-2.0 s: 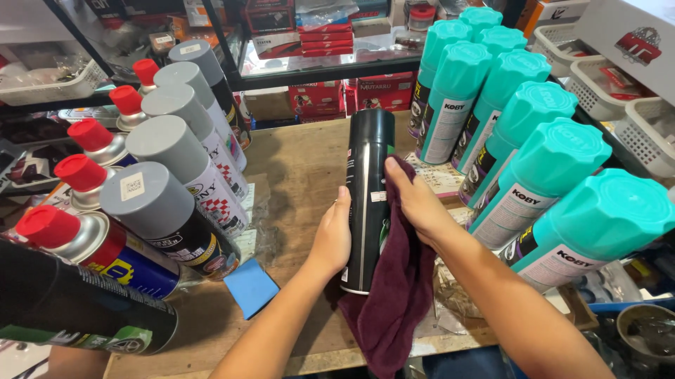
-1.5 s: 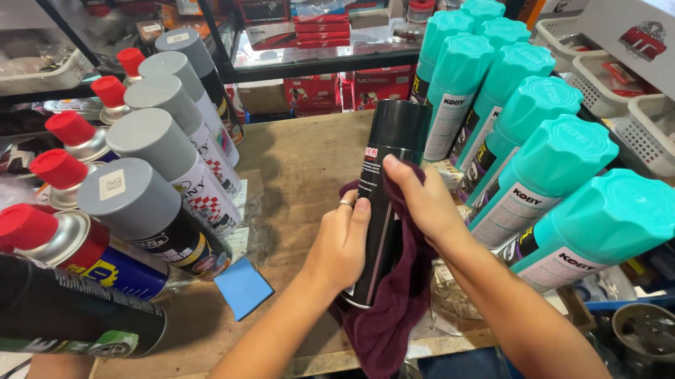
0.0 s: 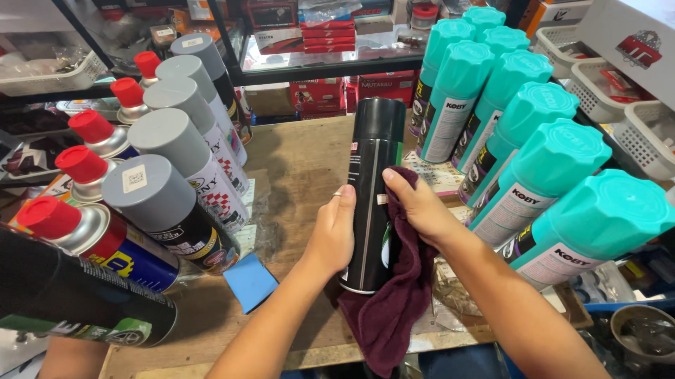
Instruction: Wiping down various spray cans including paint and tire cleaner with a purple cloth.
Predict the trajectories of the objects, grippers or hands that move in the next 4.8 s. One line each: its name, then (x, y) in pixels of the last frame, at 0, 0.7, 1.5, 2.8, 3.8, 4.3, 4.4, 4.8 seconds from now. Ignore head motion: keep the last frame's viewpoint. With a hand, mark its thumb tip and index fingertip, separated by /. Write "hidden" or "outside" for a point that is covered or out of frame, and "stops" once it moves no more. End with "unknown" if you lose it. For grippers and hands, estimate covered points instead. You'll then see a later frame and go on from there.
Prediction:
black tire foam cleaner spray can: (371, 196) (385, 195) (383, 195) (375, 196) (365, 193) (350, 188) stops
left hand: (347, 184)/(367, 212) (374, 196)/(371, 192) (367, 195)/(370, 190) (350, 185)/(366, 194) (342, 183)/(357, 193) (328, 177)/(345, 182) stops
right hand: (388, 176)/(383, 173) (382, 151)/(388, 162) (386, 151)/(386, 158) (402, 159)/(388, 140) (360, 244)/(380, 146) (376, 181)/(369, 148) (369, 192)/(367, 148) (365, 190)/(369, 148)

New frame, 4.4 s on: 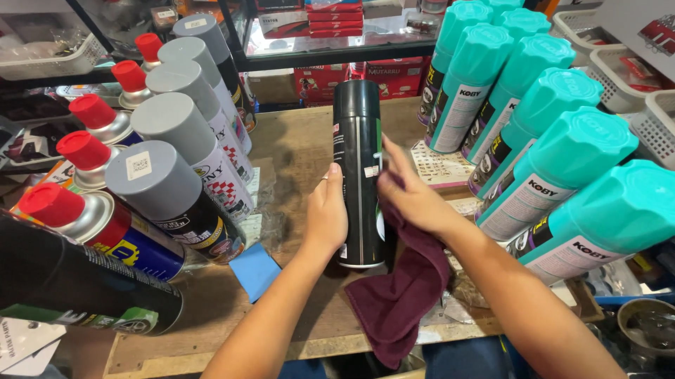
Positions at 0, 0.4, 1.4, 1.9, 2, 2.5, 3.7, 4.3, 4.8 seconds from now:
black tire foam cleaner spray can: (359, 175) (361, 173) (376, 180) (372, 178) (377, 178) (370, 183) (387, 184) (313, 156) (349, 160)
purple cloth: (405, 279) (402, 279) (404, 280) (405, 281) (405, 280) (407, 280) (410, 275) (396, 270) (392, 271)
left hand: (336, 166)/(353, 171) (340, 166)/(351, 168) (369, 168)/(364, 176) (360, 166)/(367, 169) (366, 172)/(370, 175) (359, 166)/(367, 172) (372, 176)/(380, 176) (299, 154)/(308, 156) (336, 154)/(341, 151)
right hand: (379, 182)/(378, 136) (376, 179)/(380, 136) (374, 165)/(368, 161) (354, 199)/(378, 161) (373, 167)/(377, 150) (353, 219)/(368, 174) (431, 141)/(403, 148) (338, 226)/(345, 205) (368, 174)/(368, 163)

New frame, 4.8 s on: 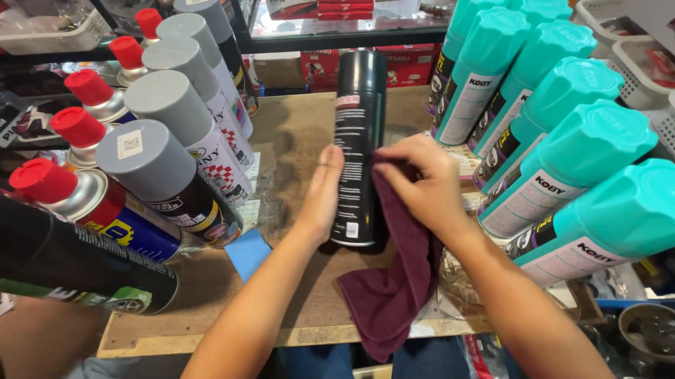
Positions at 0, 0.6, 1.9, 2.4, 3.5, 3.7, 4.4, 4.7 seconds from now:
black tire foam cleaner spray can: (358, 148) (339, 151) (365, 154) (353, 156) (358, 158) (359, 158) (372, 174) (371, 159)
purple cloth: (399, 265) (399, 272) (403, 273) (404, 274) (403, 275) (407, 276) stops
left hand: (345, 143)/(350, 140) (320, 145)/(340, 150) (347, 155)/(363, 150) (326, 147)/(359, 159) (338, 152)/(352, 165) (345, 153)/(360, 151) (364, 162)/(376, 168) (360, 158)/(366, 151)
right hand: (377, 165)/(378, 153) (363, 225)/(363, 221) (379, 177)/(376, 171) (366, 209)/(368, 200) (362, 243)/(372, 237) (373, 208)/(382, 202) (371, 184)/(373, 178) (381, 176)/(382, 171)

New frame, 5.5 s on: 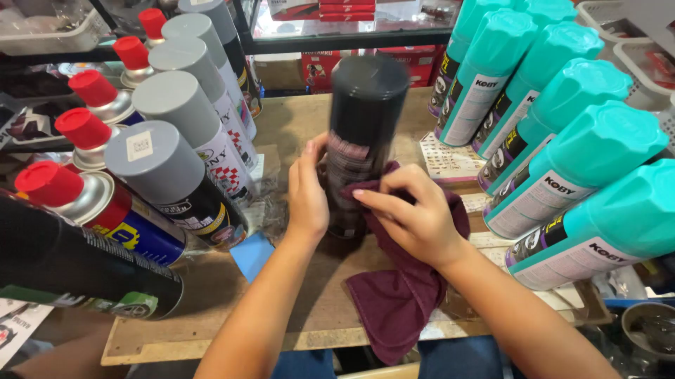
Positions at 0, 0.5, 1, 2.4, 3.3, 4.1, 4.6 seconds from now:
black tire foam cleaner spray can: (356, 153) (346, 165) (397, 165) (400, 179) (358, 168) (341, 172) (391, 176)
left hand: (306, 145)/(337, 134) (309, 159)/(338, 150) (381, 186)/(374, 141) (376, 185)/(392, 166) (341, 147)/(354, 156) (324, 148)/(335, 166) (368, 168)/(385, 159)
right hand: (373, 198)/(358, 192) (374, 200)/(372, 186) (421, 174)/(445, 150) (434, 160)/(449, 139) (378, 194)/(357, 187) (362, 229)/(346, 229) (428, 148)/(408, 139)

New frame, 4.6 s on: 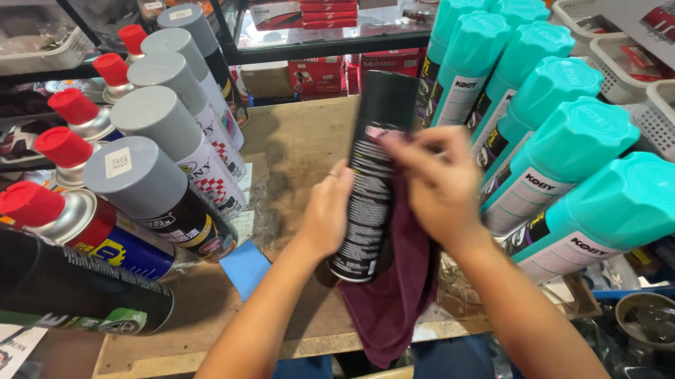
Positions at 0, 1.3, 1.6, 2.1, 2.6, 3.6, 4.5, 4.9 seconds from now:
black tire foam cleaner spray can: (372, 177) (363, 201) (366, 197) (364, 203) (352, 194) (343, 197) (356, 196) (368, 200)
purple cloth: (401, 268) (396, 270) (399, 270) (393, 274) (393, 279) (385, 281) (391, 282) (397, 281)
left hand: (348, 170)/(366, 161) (347, 171)/(377, 189) (354, 189)/(370, 187) (359, 192)/(375, 192) (328, 173)/(368, 188) (323, 154)/(339, 145) (365, 202)/(351, 151) (361, 195)/(360, 159)
right hand: (405, 148)/(384, 140) (430, 137)/(410, 119) (432, 134)/(401, 125) (445, 136)/(413, 126) (392, 165)/(368, 153) (353, 196)/(348, 159) (363, 223)/(378, 141) (380, 204)/(391, 121)

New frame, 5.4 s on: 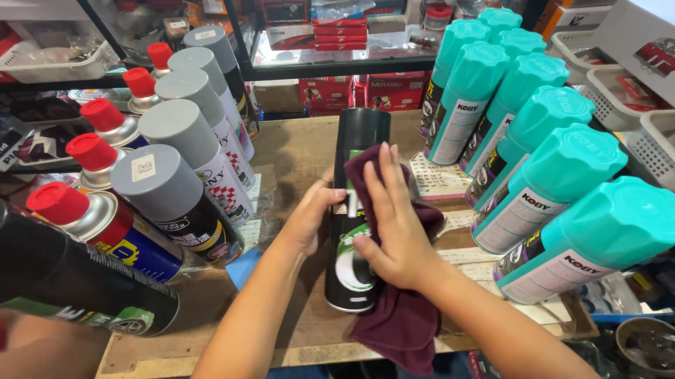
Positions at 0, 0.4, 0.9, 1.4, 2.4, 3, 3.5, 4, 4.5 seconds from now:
black tire foam cleaner spray can: (356, 211) (360, 221) (353, 213) (357, 223) (361, 225) (356, 200) (381, 199) (366, 190) (361, 208)
purple cloth: (403, 293) (405, 290) (400, 295) (398, 291) (405, 282) (394, 290) (394, 297) (411, 277) (415, 285)
left hand: (341, 192)/(350, 165) (357, 201)/(363, 177) (345, 184)/(350, 165) (341, 178)/(366, 182) (353, 186)/(367, 172) (361, 201)/(339, 156) (396, 229)/(337, 173) (388, 218)/(371, 166) (395, 221)/(397, 178)
right hand: (351, 242)/(365, 165) (389, 215)/(409, 136) (359, 241)/(386, 161) (383, 241)/(394, 152) (411, 192)/(402, 149) (391, 265)/(380, 168) (375, 286)/(415, 205) (406, 245)/(410, 172) (417, 179)/(417, 166)

